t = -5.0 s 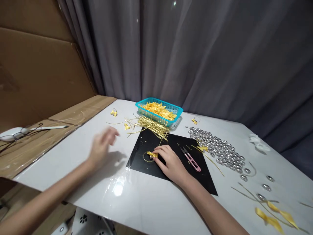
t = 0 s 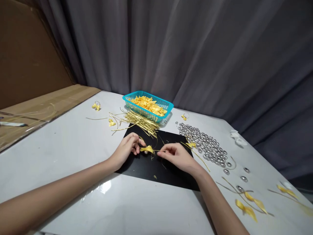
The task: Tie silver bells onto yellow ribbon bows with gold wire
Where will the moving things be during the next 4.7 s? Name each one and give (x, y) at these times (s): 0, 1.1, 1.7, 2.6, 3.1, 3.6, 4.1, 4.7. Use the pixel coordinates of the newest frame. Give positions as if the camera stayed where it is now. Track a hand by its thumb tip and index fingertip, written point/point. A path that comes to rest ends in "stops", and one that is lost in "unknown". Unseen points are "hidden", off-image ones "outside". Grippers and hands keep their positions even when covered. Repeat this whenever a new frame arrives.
yellow ribbon bow with bell and gold loop: (148, 150) (151, 151) (152, 156) (148, 148) (155, 162) (152, 155) (151, 149) (152, 149)
thin gold wire strand: (156, 151) (167, 142) (170, 149) (159, 151) (170, 153) (164, 154) hidden hidden
left hand: (140, 136)/(140, 142) (143, 139)/(144, 154) (149, 154)/(147, 157) (148, 145)/(144, 150) (152, 158)/(148, 162) (152, 151)/(148, 157) (150, 147)/(149, 153) (151, 148)/(148, 154)
right hand: (156, 153)/(160, 157) (179, 133)/(178, 139) (184, 132)/(189, 125) (179, 136)/(168, 138) (184, 129)/(177, 129) (179, 136)/(171, 151) (151, 151)/(150, 164) (147, 153)/(147, 167)

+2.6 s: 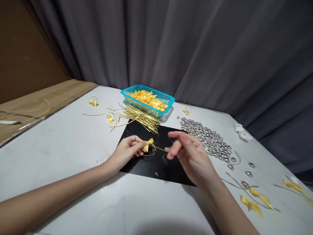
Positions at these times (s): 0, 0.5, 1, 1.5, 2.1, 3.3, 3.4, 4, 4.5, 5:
yellow ribbon bow with bell and gold loop: (149, 144) (156, 160) (153, 153) (152, 146) (153, 145) (146, 140) (145, 139) (144, 139) (141, 136) (145, 140)
thin gold wire strand: (160, 149) (172, 149) (166, 152) hidden hidden (151, 147) (150, 147) (149, 146) (146, 147) (153, 146)
left hand: (149, 142)/(144, 147) (153, 156)/(149, 160) (153, 148)/(149, 154) (151, 144)/(149, 150) (152, 145)/(149, 151) (145, 138)/(144, 143) (144, 137)/(142, 142) (143, 136)/(140, 143) (140, 133)/(138, 139) (143, 135)/(141, 142)
right hand: (182, 132)/(170, 135) (187, 124)/(179, 125) (183, 132)/(174, 148) (151, 148)/(151, 161) (148, 150)/(148, 165) (146, 153)/(147, 161) (148, 153)/(148, 158) (150, 152)/(147, 154) (149, 153)/(143, 155) (156, 150)/(157, 154)

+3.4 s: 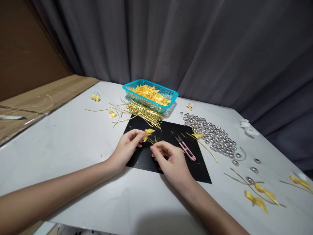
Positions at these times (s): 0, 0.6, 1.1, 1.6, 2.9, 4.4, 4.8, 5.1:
yellow ribbon bow with bell and gold loop: (148, 134) (148, 134) (144, 131) (149, 135) (154, 151) (155, 142) stops
left hand: (148, 132)/(146, 138) (146, 131)/(144, 138) (143, 128)/(141, 134) (146, 130)/(144, 137) (157, 146)/(155, 153) (154, 141)/(154, 146) (155, 142)/(155, 145) (155, 145)/(156, 146)
right hand: (152, 148)/(152, 153) (153, 148)/(150, 149) (153, 148)/(147, 150) (160, 145)/(161, 149) (160, 148)/(159, 153) (155, 149)/(151, 147) (154, 150)/(148, 149) (154, 150)/(150, 151)

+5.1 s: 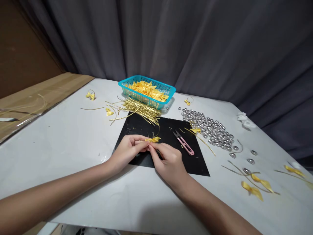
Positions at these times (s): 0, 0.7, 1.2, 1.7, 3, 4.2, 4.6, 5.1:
yellow ribbon bow with bell and gold loop: (153, 140) (152, 139) (158, 158) (154, 149) (152, 143) (154, 150) (155, 152) (153, 153)
thin gold wire strand: hidden (158, 140) (157, 144) (159, 150) hidden (154, 141) (158, 142) (159, 145)
left hand: (154, 141)/(154, 143) (152, 137)/(151, 142) (158, 157)/(156, 165) (154, 146)/(154, 153) (151, 140)/(151, 143) (153, 149)/(152, 153) (153, 150)/(153, 154) (150, 153)/(150, 159)
right hand: (153, 147)/(148, 148) (160, 142)/(159, 145) (158, 139)/(158, 143) (161, 150)/(164, 156) (153, 155)/(150, 162) (153, 140)/(153, 144) (162, 134)/(161, 139) (169, 131)/(170, 136)

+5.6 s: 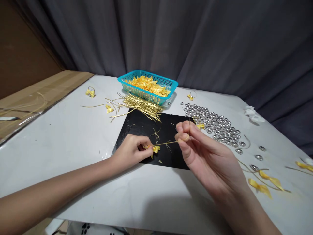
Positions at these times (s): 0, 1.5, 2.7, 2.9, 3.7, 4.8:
yellow ribbon bow with bell and gold loop: (155, 150) (153, 144) (156, 149) (155, 145) (158, 137) (158, 134)
thin gold wire strand: (169, 143) (157, 136) (168, 137) (167, 144) (165, 145) (188, 131)
left hand: (151, 149)/(151, 155) (149, 143)/(149, 147) (152, 148)/(152, 151) (155, 142)/(152, 148) (156, 138)/(151, 143) (154, 136)/(152, 142)
right hand: (189, 124)/(188, 128) (160, 142)/(157, 145) (173, 130)/(177, 133) (159, 137)/(164, 134) (162, 132)/(163, 136) (157, 135)/(158, 140)

